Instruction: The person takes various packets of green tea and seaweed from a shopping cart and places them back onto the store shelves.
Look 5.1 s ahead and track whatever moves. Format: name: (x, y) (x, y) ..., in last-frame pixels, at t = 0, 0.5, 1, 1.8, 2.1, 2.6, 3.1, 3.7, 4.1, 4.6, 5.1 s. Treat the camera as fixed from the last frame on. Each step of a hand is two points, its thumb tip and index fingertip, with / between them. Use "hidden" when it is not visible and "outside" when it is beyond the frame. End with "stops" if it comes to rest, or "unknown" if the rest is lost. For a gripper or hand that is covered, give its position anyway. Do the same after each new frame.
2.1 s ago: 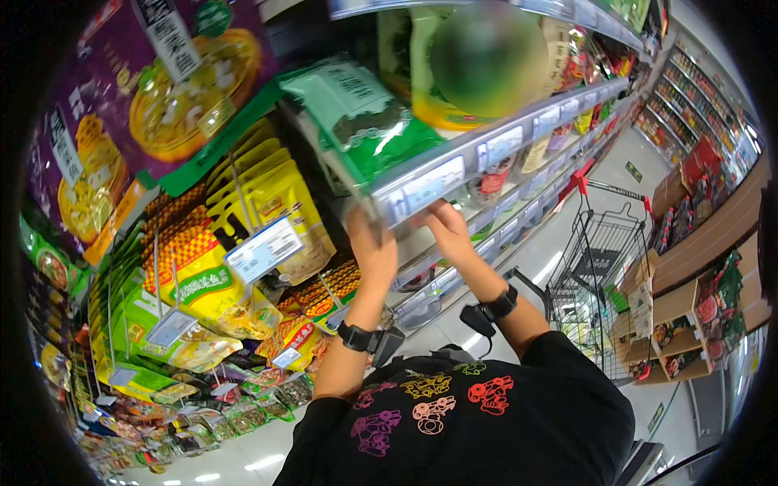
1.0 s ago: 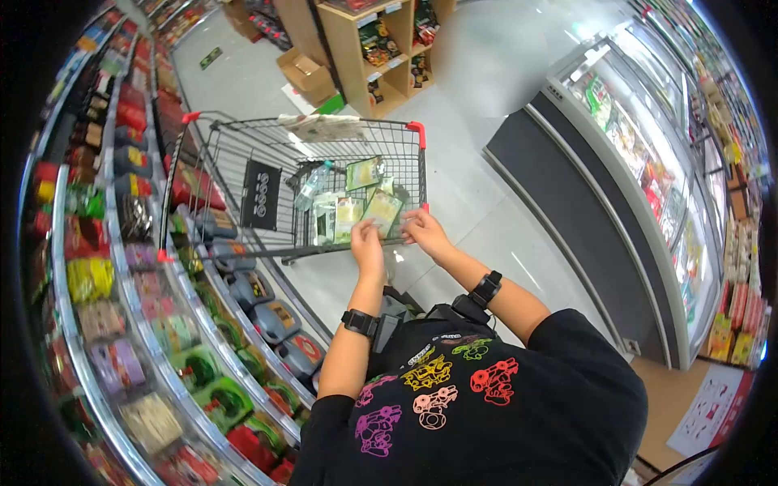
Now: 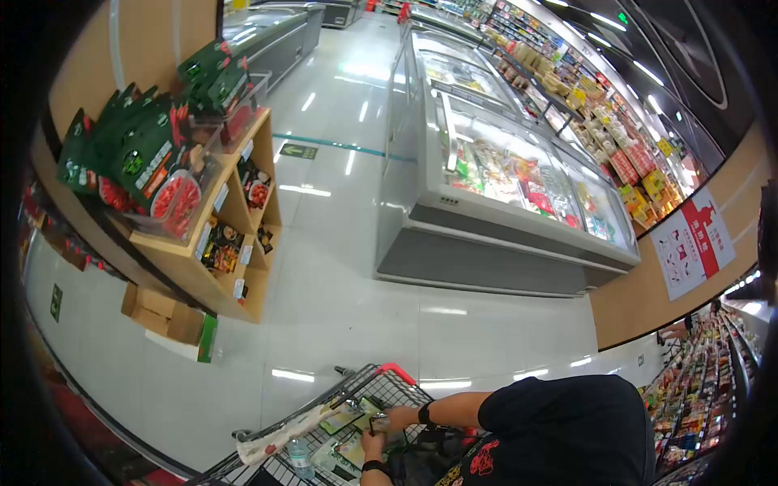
green Longjing tea packet: (370, 417) (384, 412) (401, 424) (593, 442) (660, 436) (678, 428) (664, 454) (647, 480) outside outside hidden
left hand: (381, 433)/(377, 433) (400, 431)/(389, 430) (425, 432)/(421, 436) (595, 457)/(601, 478) (660, 439)/(654, 453) (678, 426)/(674, 433) (667, 449)/(662, 459) (641, 471)/outside (661, 481)/outside unknown
right hand: (386, 432)/(387, 418) (407, 420)/(394, 407) (427, 433)/(410, 429) (593, 426)/(583, 438) (656, 417)/(650, 435) (670, 406)/(665, 425) (656, 432)/(651, 449) (639, 463)/(646, 481) (645, 479)/outside outside unknown

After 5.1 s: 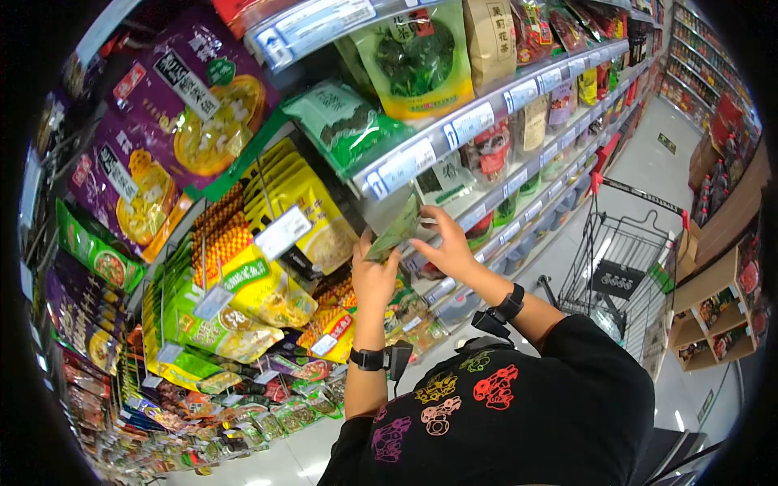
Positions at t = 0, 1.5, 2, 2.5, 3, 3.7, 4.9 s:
green Longjing tea packet: (395, 228) (372, 192) (372, 192) (372, 192) (372, 192) (350, 174) (350, 171)
left hand: (395, 252)/(378, 232) (395, 273)/(376, 255) (435, 360)/(430, 348) (467, 326)/(463, 317) (409, 263)/(393, 253) (360, 188)/(353, 192) (357, 178)/(332, 166)
right hand: (415, 241)/(423, 209) (404, 279)/(410, 247) (456, 373)/(456, 359) (503, 337)/(504, 325) (483, 266)/(478, 256) (373, 179)/(375, 166) (376, 155)/(378, 153)

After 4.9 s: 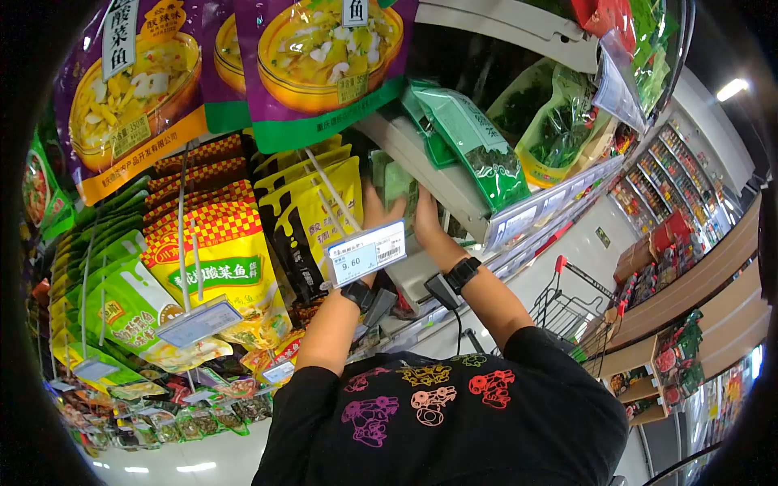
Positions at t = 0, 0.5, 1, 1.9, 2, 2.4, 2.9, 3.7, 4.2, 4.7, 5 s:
green Longjing tea packet: (396, 186) (401, 192) (405, 198) (398, 214) (400, 215) (395, 207) (388, 198) stops
left hand: (404, 198)/(375, 172) (408, 202)/(378, 179) (412, 215)/(380, 187) (424, 232)/(387, 208) (435, 238)/(394, 211) (513, 293)/(485, 245) (560, 405)/(566, 377) (545, 434)/(544, 423) (544, 435)/(536, 432) (539, 412)/(530, 410) (531, 408)/(522, 402)
right hand: (424, 180)/(415, 176) (428, 187)/(423, 182) (436, 197)/(425, 188) (439, 222)/(420, 214) (448, 227)/(426, 221) (526, 275)/(503, 251) (537, 406)/(557, 409) (527, 442)/(532, 438) (546, 449)/(552, 443) (550, 444)/(555, 437) (553, 438)/(548, 431)

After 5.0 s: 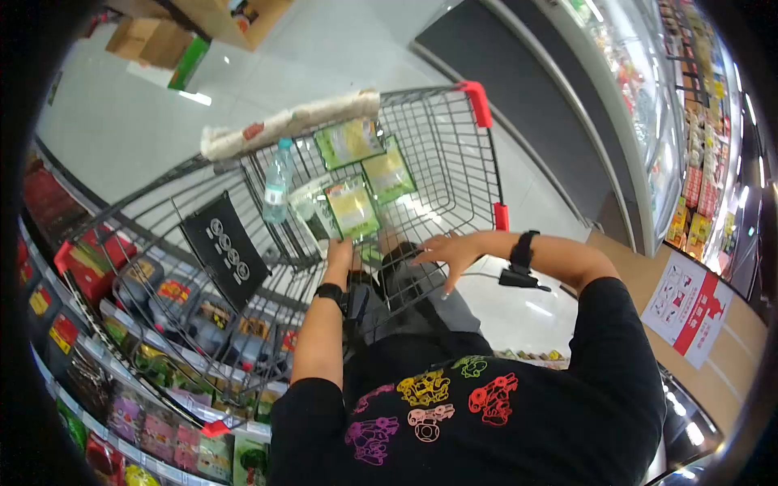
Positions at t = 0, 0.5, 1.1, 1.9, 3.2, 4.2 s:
green Longjing tea packet: (353, 208) (350, 211) (349, 214) (430, 259) (552, 385) (541, 377)
left hand: (351, 234)/(340, 239) (347, 229)/(335, 233) (345, 226)/(338, 232) (465, 335)/(468, 319) outside outside
right hand: (444, 286)/(417, 264) (356, 220)/(373, 206) (371, 206)/(378, 207) (479, 222)/(419, 225) (576, 419)/(548, 419) (560, 412)/(533, 409)

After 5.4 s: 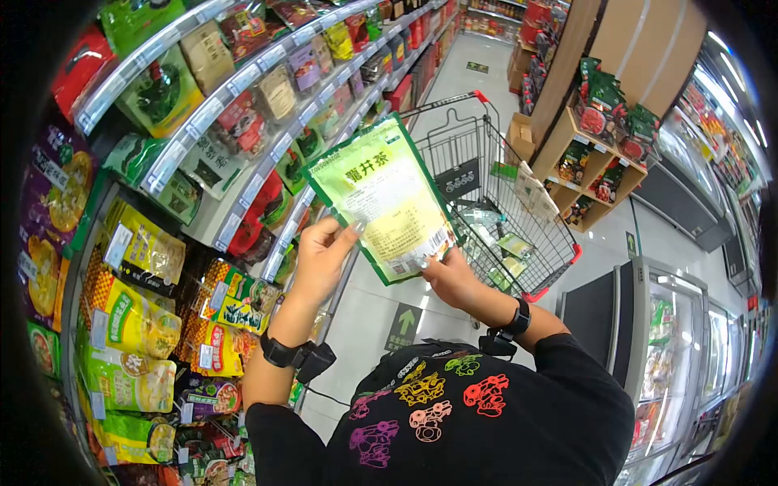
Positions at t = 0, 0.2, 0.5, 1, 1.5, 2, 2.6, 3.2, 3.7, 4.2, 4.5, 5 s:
green Longjing tea packet: (382, 200) (344, 211) (311, 234) (215, 259) (190, 200) stops
left hand: (359, 227)/(364, 223) (324, 242)/(331, 233) (277, 292)/(263, 256) (232, 284)/(226, 272) (194, 212)/(188, 211) (191, 220)/(183, 219) (216, 272)/(210, 268) (375, 300)/(376, 299) (518, 246)/(519, 245) (520, 238)/(517, 243) (508, 250)/(501, 256) (498, 266)/(491, 270)
right hand: (419, 260)/(406, 239) (388, 272)/(373, 248) (327, 292)/(323, 261) (254, 297)/(233, 250) (208, 205)/(194, 178) (206, 206)/(197, 188) (230, 235)/(220, 209) (405, 283)/(409, 271) (534, 260)/(534, 260) (531, 259)/(528, 263) (516, 272)/(517, 282) (511, 270)/(511, 280)

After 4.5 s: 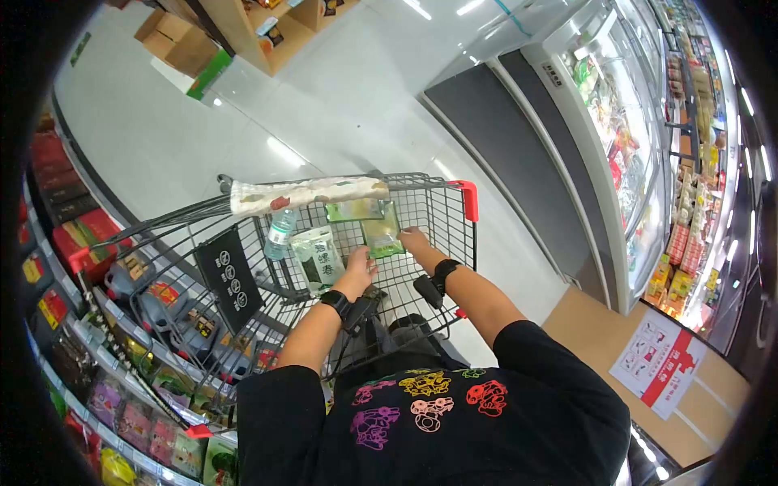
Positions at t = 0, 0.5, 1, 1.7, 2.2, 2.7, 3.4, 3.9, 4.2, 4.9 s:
green Longjing tea packet: (382, 231) (387, 246) (413, 310) (509, 456) (500, 482) (502, 461) outside outside outside outside
left hand: (366, 246)/(364, 248) (377, 261)/(374, 264) (410, 341)/(409, 343) outside/(532, 480) outside (514, 471)/(502, 480) (474, 481)/outside outside outside outside
right hand: (397, 236)/(406, 230) (394, 253)/(403, 248) (439, 307)/(427, 307) (544, 445)/(523, 451) (525, 469)/(511, 474) (524, 458)/(516, 459) (478, 485)/outside outside outside outside

